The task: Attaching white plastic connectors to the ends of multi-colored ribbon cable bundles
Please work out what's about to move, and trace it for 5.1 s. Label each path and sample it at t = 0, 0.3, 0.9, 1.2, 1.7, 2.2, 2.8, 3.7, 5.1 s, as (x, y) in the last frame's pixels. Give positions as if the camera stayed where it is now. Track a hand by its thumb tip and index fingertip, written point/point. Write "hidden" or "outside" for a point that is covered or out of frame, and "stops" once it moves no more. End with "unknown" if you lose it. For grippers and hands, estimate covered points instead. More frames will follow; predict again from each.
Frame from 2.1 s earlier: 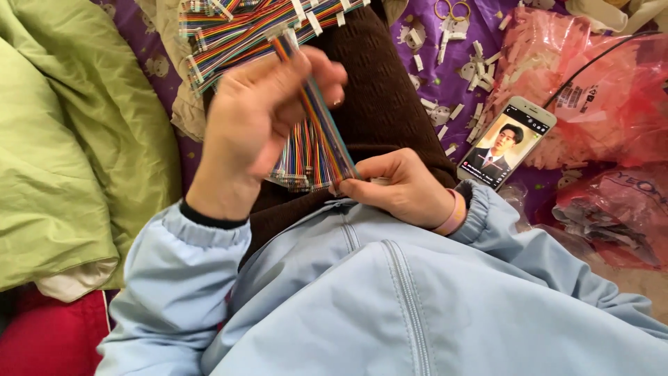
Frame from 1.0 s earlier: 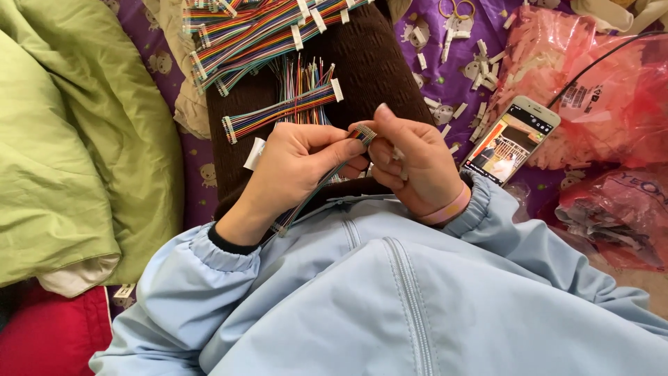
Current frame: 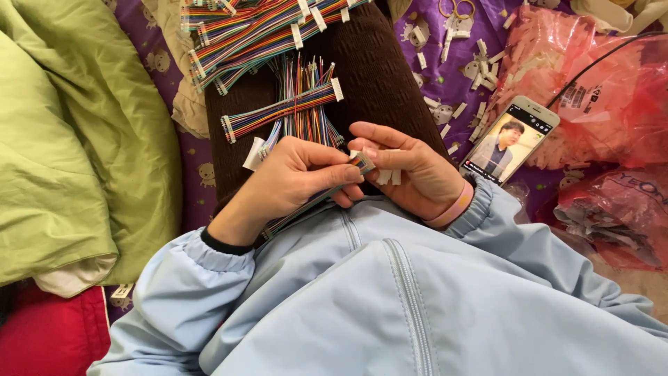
rainbow ribbon cable: (311, 203) (301, 199) (292, 197) (289, 197) (288, 196) (289, 197) (288, 194) (286, 196) (284, 165)
white plastic connector: (356, 157) (354, 160) (358, 171) (355, 168) (353, 170) (352, 170) (351, 170) (348, 172) (354, 156)
handful of white plastic connectors: (389, 175) (398, 182) (400, 183) (400, 182) hidden hidden hidden (390, 164) hidden
left hand: (358, 174)/(360, 179) (352, 179)/(353, 186) (339, 186)/(343, 194) (337, 185)/(341, 192) (334, 184)/(338, 191) (335, 186)/(338, 193) (334, 183)/(337, 192) (331, 183)/(335, 191) (335, 162)/(327, 172)
right hand: (366, 154)/(354, 125) (363, 172)/(355, 159) (372, 175)/(358, 166) (369, 173)/(357, 162) (364, 177)/(353, 164) (361, 176)/(354, 165) (361, 176)/(357, 167) (350, 176)/(347, 164) (357, 156)/(355, 150)

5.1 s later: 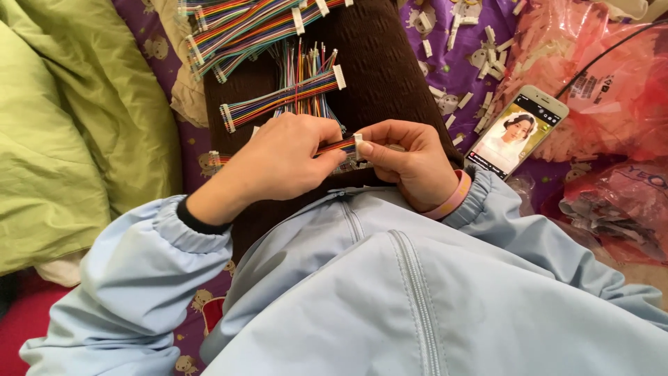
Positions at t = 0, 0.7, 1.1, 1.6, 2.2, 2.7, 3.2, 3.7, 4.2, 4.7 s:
rainbow ribbon cable: (285, 155) (292, 160) (280, 119) (263, 63) (263, 63) (263, 63) hidden hidden hidden hidden
rainbow ribbon cable: hidden hidden hidden hidden hidden (230, 29) (382, 57) (340, 74) (348, 67) (323, 59)
white plastic connector: (358, 146) (360, 141) (341, 100) (315, 42) (315, 42) (315, 42) hidden hidden hidden hidden
handful of white plastic connectors: hidden hidden (402, 161) (399, 163) (402, 159) (400, 164) (398, 168) (395, 174) hidden hidden
left hand: (338, 153)/(330, 164) (342, 156)/(338, 162) (281, 59)/outside (326, 174)/(308, 143) (323, 167)/(325, 141) outside (349, 139)/(339, 137) (358, 132)/(369, 123) (368, 136)/(382, 127) (341, 82)/(357, 85)
right hand: (361, 147)/(358, 141) (362, 139)/(358, 135) (387, 118)/(371, 123) (377, 123)/(366, 130) (378, 118)/(367, 125) (370, 155)/(354, 178) (365, 146)/(351, 161) (382, 138)/(372, 177) (360, 154)/(365, 175) (361, 162)/(351, 174)

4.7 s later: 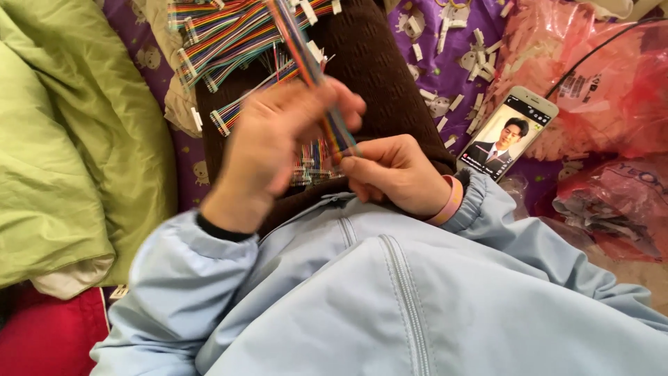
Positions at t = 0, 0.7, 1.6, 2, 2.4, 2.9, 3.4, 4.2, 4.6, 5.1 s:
rainbow ribbon cable: (308, 68) (309, 188) (314, 189) (314, 193) (316, 189) (319, 186) (318, 188) (303, 168) (291, 159) (300, 152)
left hand: (326, 90)/(342, 92) (355, 154)/(365, 157) (359, 159)/(365, 162) (361, 161)/(369, 165) (364, 157)/(366, 163) (359, 150)/(367, 156) (365, 148)/(367, 155) (334, 129)/(341, 137) (315, 122)/(321, 125) (329, 118)/(333, 115)
right hand: (350, 166)/(341, 179) (375, 123)/(353, 139) (372, 127)/(380, 159) (373, 127)/(372, 157) (368, 126)/(353, 140) (371, 123)/(355, 127) (369, 128)/(355, 128) (384, 145)/(366, 164) (563, 177)/(551, 185) (667, 216)/(660, 227)

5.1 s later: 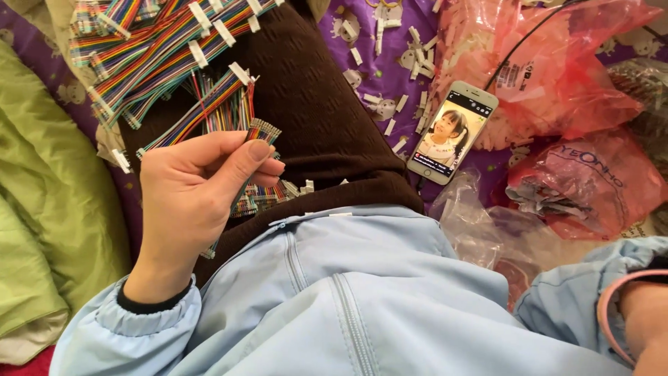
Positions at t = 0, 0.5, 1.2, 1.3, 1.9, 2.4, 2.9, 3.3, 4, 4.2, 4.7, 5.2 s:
rainbow ribbon cable: (236, 193) (234, 177) (278, 214) (278, 214) (276, 217) (267, 221) (269, 224) (256, 238) (247, 237) (247, 237) (246, 232) (246, 226)
white plastic connector: hidden hidden hidden hidden (325, 171) (319, 181) (323, 190) (325, 197) (317, 196) (316, 196) (313, 196) (311, 190)
handful of white plastic connectors: hidden (385, 167) (357, 188) (357, 188) (358, 195) (358, 201) (367, 204) (375, 207) hidden hidden hidden hidden
left hand: (262, 152)/(267, 146) (270, 166)/(278, 161) (310, 196)/(319, 192) (309, 197)/(318, 192) (315, 197)/(327, 193) (313, 196)/(319, 201) (314, 206)/(320, 207) (305, 221)/(309, 225) (296, 219)/(304, 226) (298, 220)/(303, 228) (300, 220)/(302, 227) (301, 209)/(311, 218)
right hand: (611, 224)/(604, 242) (381, 125)/(358, 117) (338, 175)/(318, 161) (339, 173)/(318, 158) (337, 185)/(311, 167) (333, 183)/(317, 175) (329, 202)/(318, 187) (336, 199)/(321, 192) (327, 204)/(316, 190) (325, 203)/(314, 188) (324, 202)/(318, 192) (318, 198)/(315, 189)

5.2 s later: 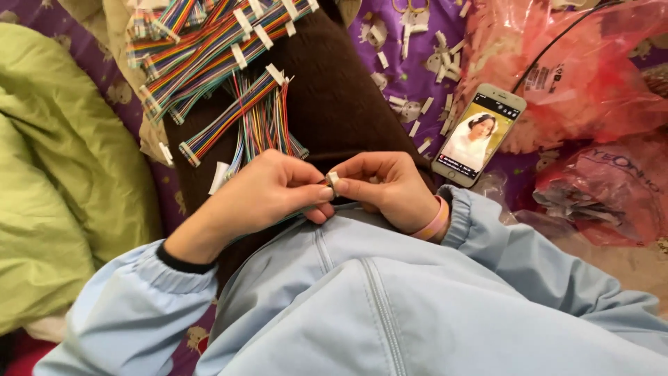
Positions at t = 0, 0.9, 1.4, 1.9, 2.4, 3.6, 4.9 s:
rainbow ribbon cable: (271, 211) (280, 203) (274, 199) (267, 197) (267, 197) (269, 190) hidden
left hand: (324, 196)/(333, 205) (313, 178)/(321, 190) (314, 190)/(318, 202) (321, 183)/(318, 207) (310, 172)/(312, 191) (317, 180)/(309, 194) (139, 149)/(137, 137)
right hand: (339, 188)/(337, 179) (339, 184)/(337, 177) (341, 180)/(339, 175) (338, 184)/(338, 180) (337, 184)/(337, 181) (337, 174)/(337, 170) (350, 154)/(340, 153)

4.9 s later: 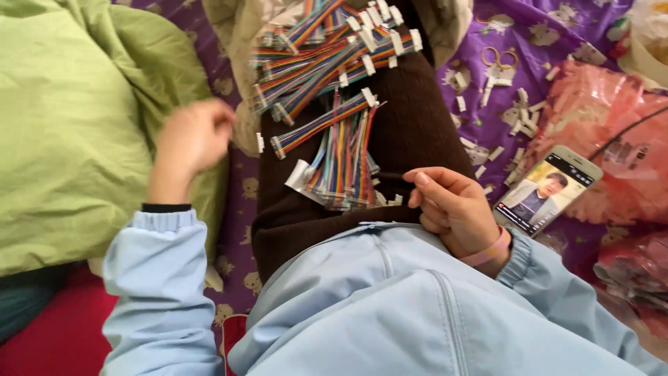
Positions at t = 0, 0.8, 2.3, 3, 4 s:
pile of ribbon cables with white connectors: (326, 57) (326, 57) (354, 29) outside (316, 31)
bundle of bare-ended ribbon cables: (340, 159) (340, 159) (340, 159) (340, 159) (346, 146)
left hand: (233, 131)/(233, 121) (259, 152)/(264, 150) (338, 84)/outside (311, 6)/outside (356, 141)/(323, 66)
right hand: (421, 177)/(409, 174) (427, 178)/(416, 177) (372, 204)/(362, 179) (372, 202)/(360, 176) (391, 210)/(398, 193)

